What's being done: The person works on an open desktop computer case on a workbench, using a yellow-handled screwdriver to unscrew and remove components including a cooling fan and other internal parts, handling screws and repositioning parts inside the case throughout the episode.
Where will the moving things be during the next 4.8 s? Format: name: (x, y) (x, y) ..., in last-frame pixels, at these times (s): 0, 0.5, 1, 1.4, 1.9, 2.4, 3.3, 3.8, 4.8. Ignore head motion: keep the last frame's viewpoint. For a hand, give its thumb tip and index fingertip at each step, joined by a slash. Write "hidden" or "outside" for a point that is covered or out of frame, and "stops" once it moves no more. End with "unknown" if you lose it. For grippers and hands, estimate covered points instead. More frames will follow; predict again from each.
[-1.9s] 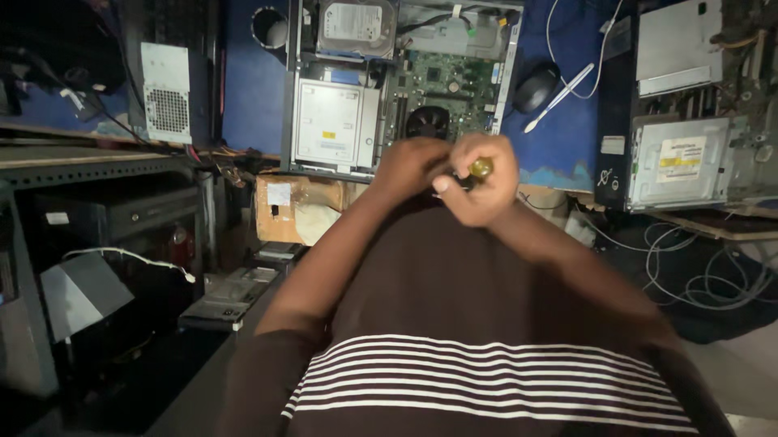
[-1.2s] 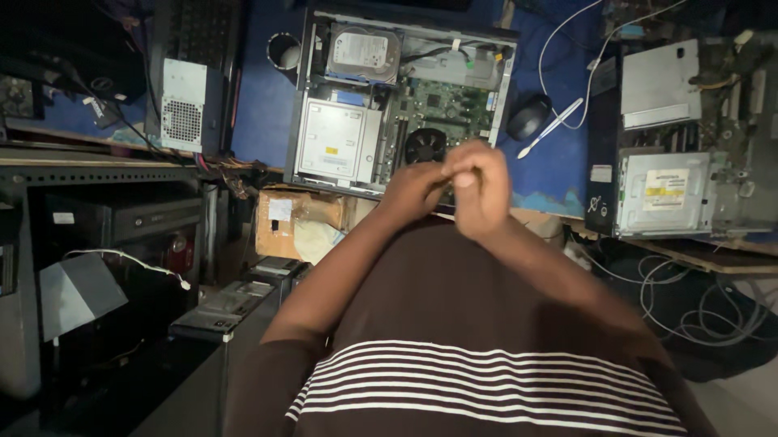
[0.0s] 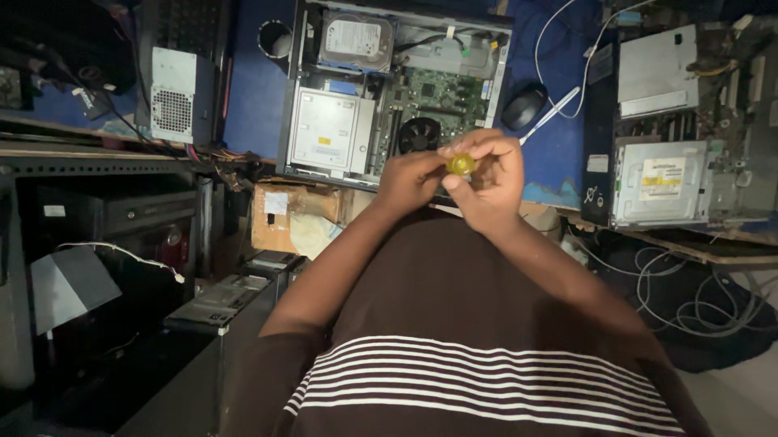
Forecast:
yellow-handled screwdriver: (457, 165) (460, 156) (454, 156) (455, 157) (459, 160) (467, 156) (465, 151) (468, 164) (450, 149)
left hand: (441, 172)/(449, 158) (449, 167)/(447, 153) (440, 167)/(442, 153) (445, 166)/(443, 154) (440, 169)/(445, 160) (453, 166)/(448, 154) (456, 163)/(443, 156) (451, 172)/(454, 158) (434, 161)/(446, 150)
right hand: (448, 175)/(476, 154) (461, 167)/(454, 145) (467, 164)/(450, 146) (456, 168)/(459, 146) (471, 163)/(452, 148) (452, 166)/(481, 143) (461, 159)/(476, 132) (480, 164)/(471, 143) (456, 151)/(466, 129)

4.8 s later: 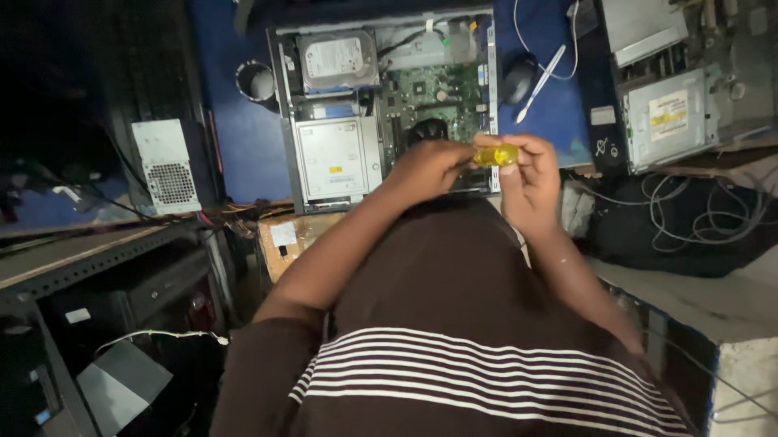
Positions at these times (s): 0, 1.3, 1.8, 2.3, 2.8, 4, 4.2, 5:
yellow-handled screwdriver: (486, 157) (497, 159) (487, 163) (481, 166) (484, 163) (485, 159) (489, 157) (441, 151)
left hand: (465, 169)/(475, 155) (476, 170)/(481, 153) (471, 167)/(463, 155) (467, 170)/(466, 160) (464, 170)/(466, 155) (462, 167)/(461, 155) (459, 174)/(457, 158) (416, 169)/(416, 156)
right hand: (503, 162)/(507, 138) (484, 166)/(507, 134) (473, 172)/(487, 149) (469, 170)/(473, 150) (473, 171)/(472, 152) (468, 166)/(469, 154) (470, 166)/(467, 156) (429, 164)/(421, 153)

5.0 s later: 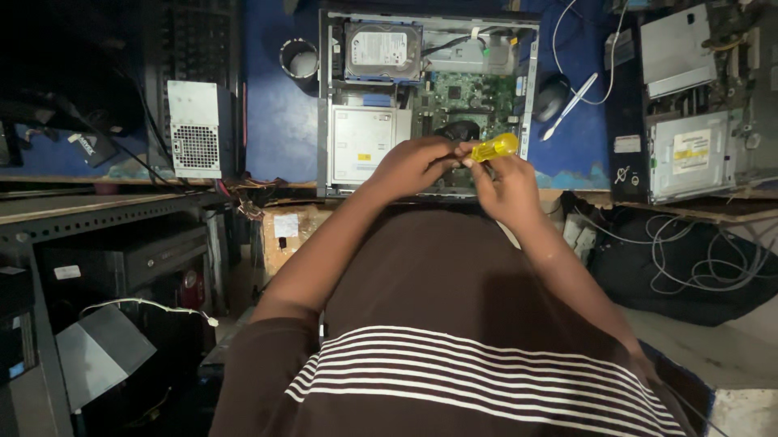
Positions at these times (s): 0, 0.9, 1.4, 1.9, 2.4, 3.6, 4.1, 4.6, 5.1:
yellow-handled screwdriver: (484, 151) (482, 152) (489, 160) (485, 164) (486, 145) (463, 155) (454, 159) (464, 155) (459, 167)
left hand: (454, 167)/(455, 155) (450, 164)/(450, 154) (453, 168)/(455, 155) (468, 170)/(473, 158) (460, 161)/(468, 146) (452, 164)/(464, 150) (456, 167)/(458, 158) (454, 163)/(466, 149) (461, 171)/(462, 160)
right hand: (471, 161)/(466, 149) (464, 164)/(462, 146) (505, 160)/(482, 164) (519, 164)/(530, 172) (517, 140)/(495, 131) (475, 121)/(465, 146) (464, 150)/(473, 164) (477, 126)/(470, 143) (483, 161)/(500, 179)

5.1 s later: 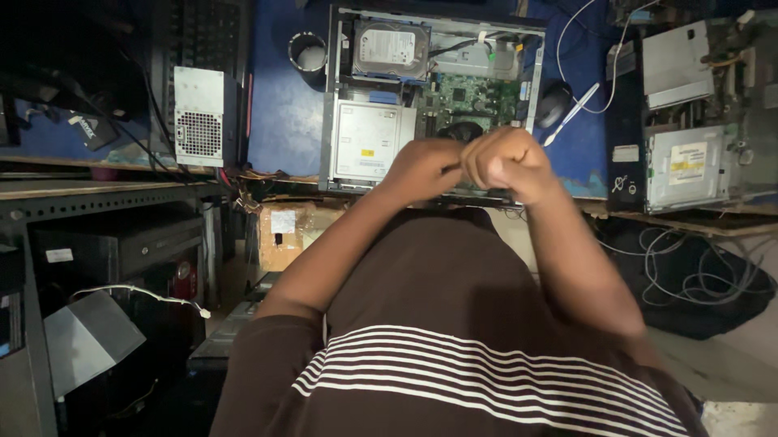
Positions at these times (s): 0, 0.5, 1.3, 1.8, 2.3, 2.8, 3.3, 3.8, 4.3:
yellow-handled screwdriver: (464, 166) (476, 154) (484, 138) (483, 142) (482, 146) (479, 150) stops
left hand: (465, 172)/(466, 161) (456, 170)/(465, 157) (465, 157)/(476, 143) (469, 170)/(478, 155) (459, 165)/(464, 146) (473, 171)/(478, 159) (461, 165)/(451, 150) (462, 184)/(473, 164) (455, 166)/(455, 149)
right hand: (491, 159)/(506, 179) (445, 177)/(494, 139) (504, 121)/(500, 117) (510, 141)/(527, 159) (497, 183)/(509, 135) (538, 148)/(534, 165) (466, 214)/(494, 144) (512, 169)/(521, 188) (471, 173)/(503, 145)

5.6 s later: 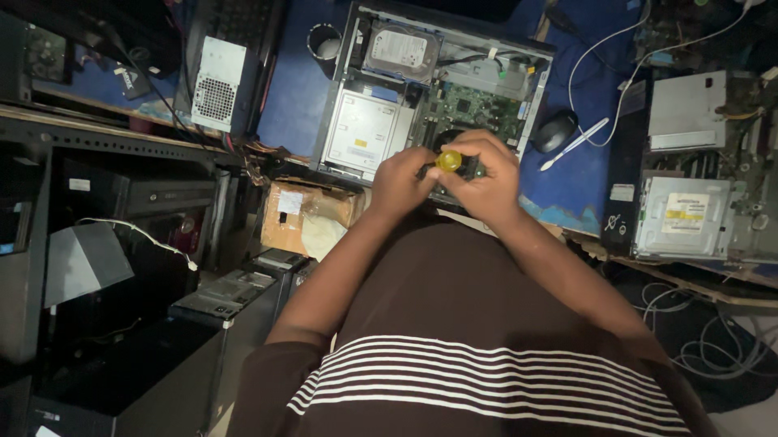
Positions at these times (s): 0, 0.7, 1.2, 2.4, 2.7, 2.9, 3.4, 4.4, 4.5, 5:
yellow-handled screwdriver: (447, 161) (437, 163) (460, 150) (461, 164) (431, 165) (453, 161) (439, 152) (441, 162) (443, 158) (447, 154)
left hand: (440, 171)/(432, 158) (435, 172)/(428, 160) (441, 169)/(445, 157) (444, 173)/(449, 164) (441, 179)/(449, 171) (444, 172)/(446, 164) (439, 171)/(449, 162) (437, 169)/(439, 158) (437, 168)/(435, 155) (441, 166)/(447, 153)
right hand: (433, 172)/(448, 149) (442, 176)/(446, 146) (452, 155)/(455, 137) (438, 153)/(451, 148) (441, 162)/(458, 187) (444, 147)/(458, 144) (433, 155)/(432, 125) (447, 139)/(460, 135) (439, 150)/(453, 140) (437, 155)/(448, 115)

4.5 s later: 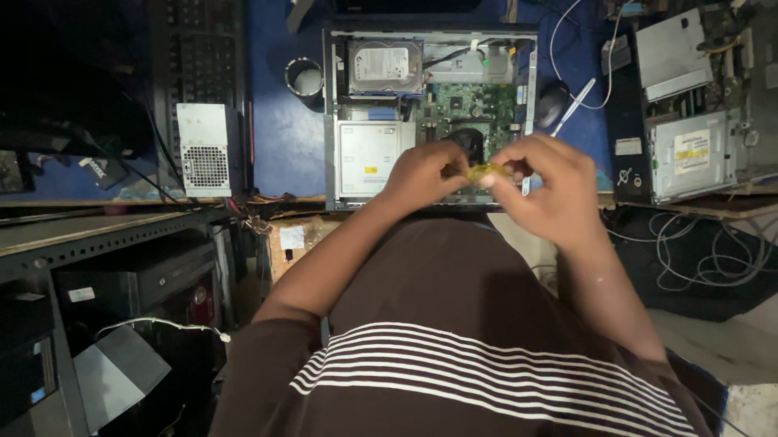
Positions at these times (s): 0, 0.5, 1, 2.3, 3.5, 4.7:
yellow-handled screwdriver: (479, 174) (484, 169) (486, 157) (507, 87) (491, 98) (510, 73)
left hand: (466, 180)/(460, 168) (467, 176)/(470, 162) (466, 172)/(473, 158) (474, 118)/(481, 105) (474, 116)/(479, 106) (485, 100)/(495, 83)
right hand: (487, 173)/(500, 161) (492, 182)/(497, 141) (498, 167)/(492, 132) (516, 81)/(528, 34) (538, 39)/(523, 67) (517, 56)/(537, 38)

